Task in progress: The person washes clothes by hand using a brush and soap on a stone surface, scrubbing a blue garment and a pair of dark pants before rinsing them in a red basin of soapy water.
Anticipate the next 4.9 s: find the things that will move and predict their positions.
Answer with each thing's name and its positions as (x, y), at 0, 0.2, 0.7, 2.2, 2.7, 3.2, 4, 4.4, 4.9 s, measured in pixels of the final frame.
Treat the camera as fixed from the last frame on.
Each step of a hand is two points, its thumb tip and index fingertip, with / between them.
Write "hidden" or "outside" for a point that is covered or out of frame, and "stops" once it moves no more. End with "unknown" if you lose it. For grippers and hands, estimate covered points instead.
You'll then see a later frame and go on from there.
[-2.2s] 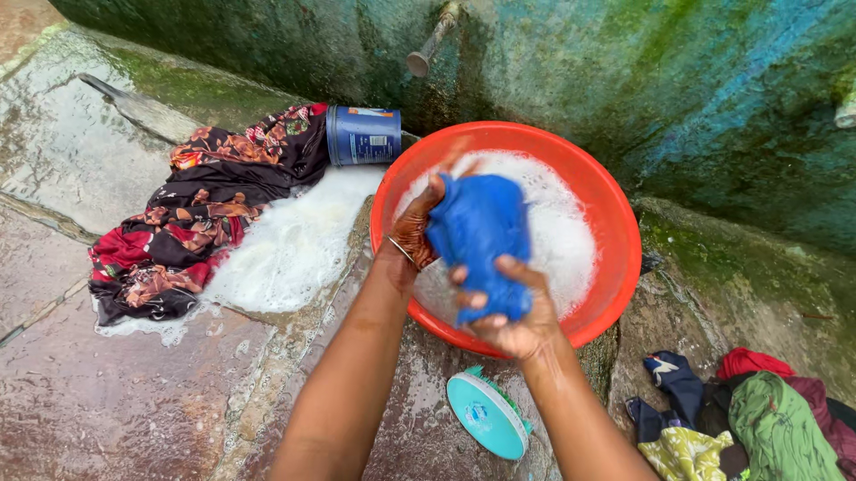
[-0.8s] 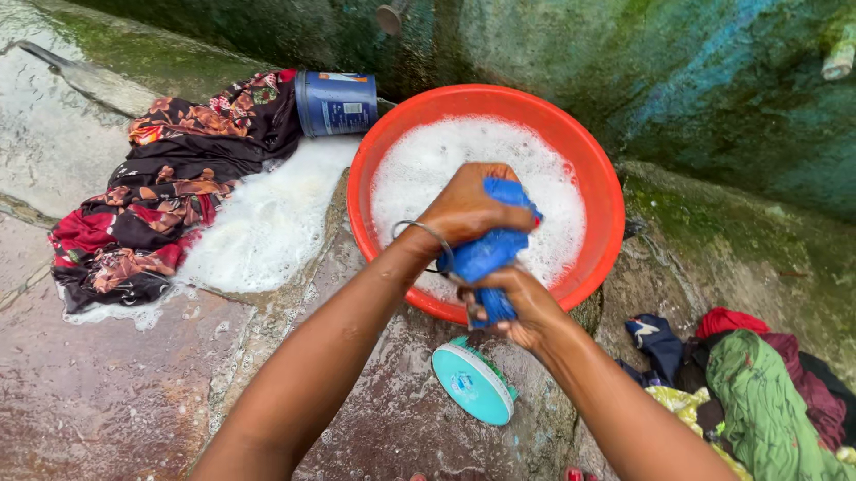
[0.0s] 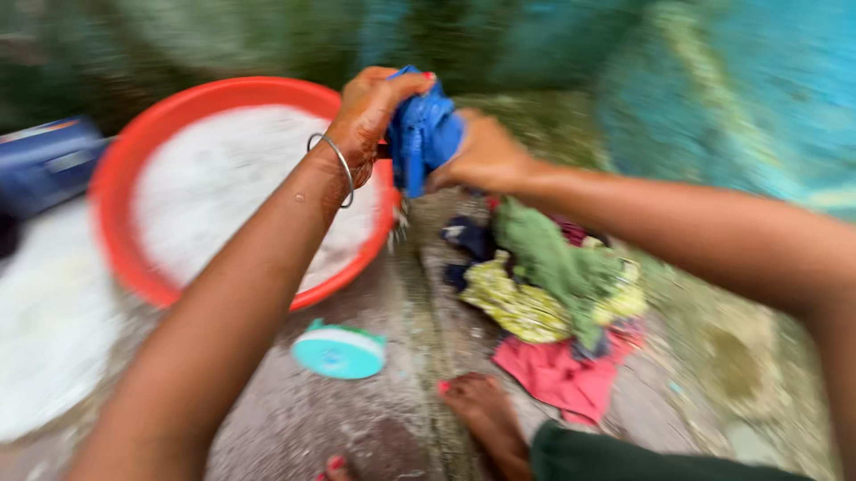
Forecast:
blue garment: (423, 131) (594, 148) (584, 227) hidden hidden hidden hidden hidden hidden
left hand: (418, 89)/(409, 89) (569, 148)/(575, 103) (515, 265)/(552, 222) outside outside outside outside unknown
right hand: (430, 187)/(437, 150) (594, 202)/(638, 131) (598, 282)/(606, 216) outside outside outside outside unknown

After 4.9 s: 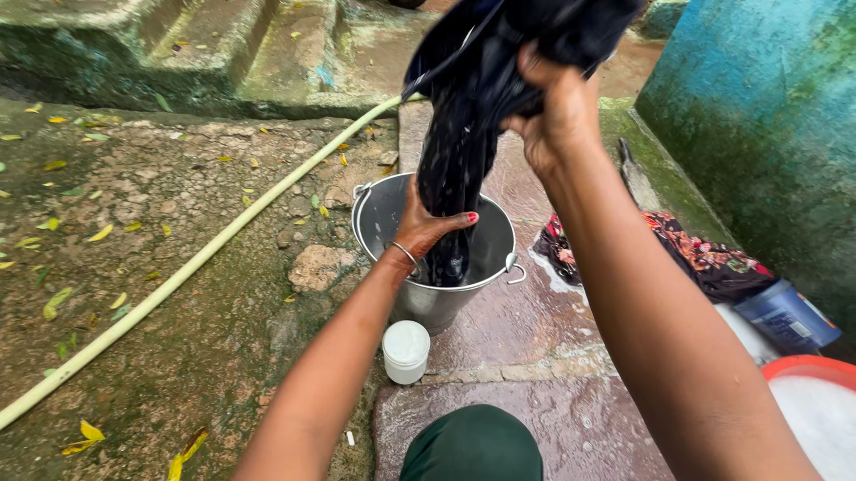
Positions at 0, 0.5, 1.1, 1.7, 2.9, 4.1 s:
dark navy pants: (475, 114) (526, 110) (515, 137) (485, 152) (743, 313) (550, 384)
left hand: (474, 220)/(421, 170) (412, 183)/(410, 180) (395, 139)/(401, 140) (409, 163)/(410, 153) (761, 350)/(757, 298) (471, 401)/(484, 382)
right hand: (523, 53)/(523, 36) (628, 43)/(610, 37) (561, 109)/(556, 96) (508, 148)/(514, 130) (843, 281)/(850, 251) outside

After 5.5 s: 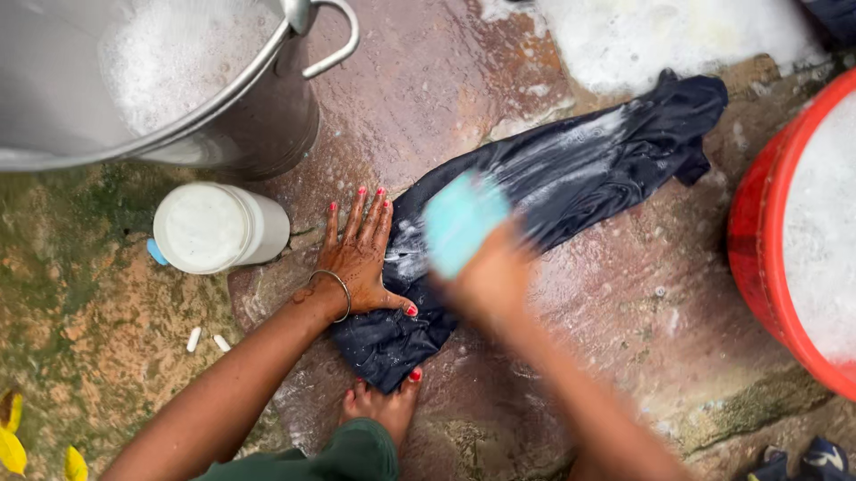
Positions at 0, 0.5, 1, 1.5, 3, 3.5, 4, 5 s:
dark navy pants: (524, 198) (501, 205) (467, 199) (385, 202) (425, 178) (443, 155) (438, 171) (439, 179)
teal scrub brush: (465, 220) (656, 121) (608, 98) (563, 125) (429, 86) (406, 112) stops
left hand: (406, 307)/(385, 195) (408, 282)/(388, 215) (353, 233)/(339, 228) (312, 330)/(312, 307) (410, 230)/(420, 198) (427, 226)/(408, 196) (399, 218)/(393, 216) (357, 289)/(358, 263)
right hand: (465, 215)/(510, 163) (660, 91)/(687, 73) (639, 74)/(609, 73) (554, 131)/(570, 110) (411, 112)/(370, 95) (632, 41)/(669, 35) (669, 96)/(672, 88) (657, 87)/(659, 96)

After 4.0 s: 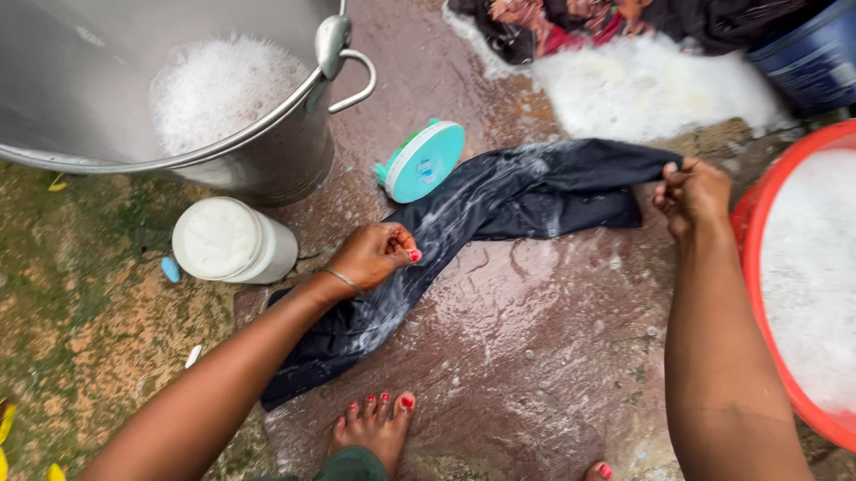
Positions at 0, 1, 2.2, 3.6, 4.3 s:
dark navy pants: (455, 216) (456, 224) (430, 238) (454, 302) (456, 307)
left hand: (417, 257)/(411, 254) (372, 321)/(373, 297) (346, 295)/(334, 256) (444, 378)/(442, 270) (446, 253)/(444, 216)
right hand: (665, 168)/(668, 162) (655, 160)/(657, 168) (621, 236)/(615, 223) (472, 344)/(475, 294) (547, 260)/(575, 211)

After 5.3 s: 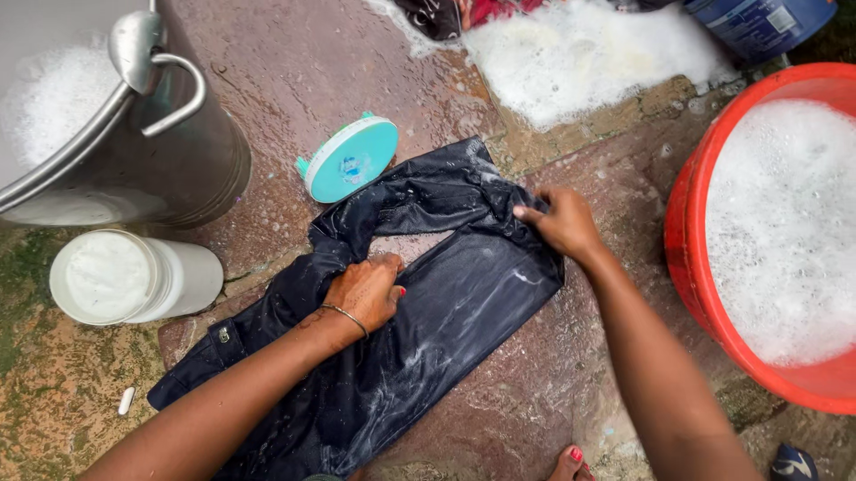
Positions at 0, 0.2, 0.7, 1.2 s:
left hand: (401, 289)/(394, 268) (388, 291)/(401, 260) (406, 350)/(400, 261) (395, 359)/(407, 262)
right hand: (520, 211)/(532, 194) (593, 199)/(617, 176) (505, 225)/(545, 184) (493, 250)/(517, 209)

